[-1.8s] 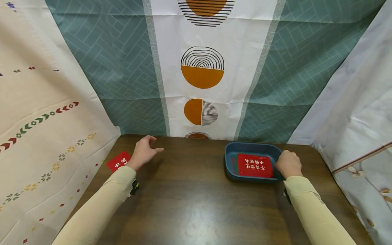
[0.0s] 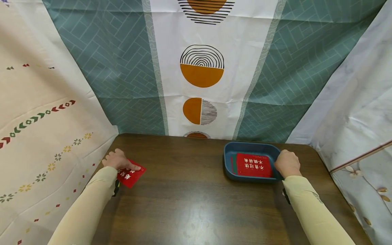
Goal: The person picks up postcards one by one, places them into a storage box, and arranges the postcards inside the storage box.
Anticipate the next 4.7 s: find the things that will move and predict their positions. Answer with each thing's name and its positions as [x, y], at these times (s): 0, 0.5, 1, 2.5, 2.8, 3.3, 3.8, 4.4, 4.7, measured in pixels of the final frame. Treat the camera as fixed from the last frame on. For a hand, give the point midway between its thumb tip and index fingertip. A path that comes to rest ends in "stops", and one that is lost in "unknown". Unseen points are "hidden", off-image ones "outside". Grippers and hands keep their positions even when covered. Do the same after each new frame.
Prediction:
red postcard with white Chinese characters: [128, 171] [129, 171] [133, 166] [162, 142] [170, 138] [185, 132] [195, 128] [210, 123] [218, 123]
left hand: [126, 163] [126, 162] [127, 158] [149, 137] [157, 133] [170, 127] [179, 122] [194, 117] [202, 116]

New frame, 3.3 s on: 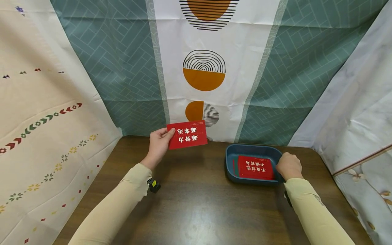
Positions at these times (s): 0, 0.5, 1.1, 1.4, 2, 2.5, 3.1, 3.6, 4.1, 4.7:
red postcard with white Chinese characters: [187, 135] [196, 131] [211, 126] [219, 125] [234, 127] [244, 132] [252, 143] [255, 154] [255, 162] hidden
left hand: [173, 129] [181, 125] [196, 119] [203, 119] [217, 120] [228, 125] [239, 135] [244, 147] [247, 159] unknown

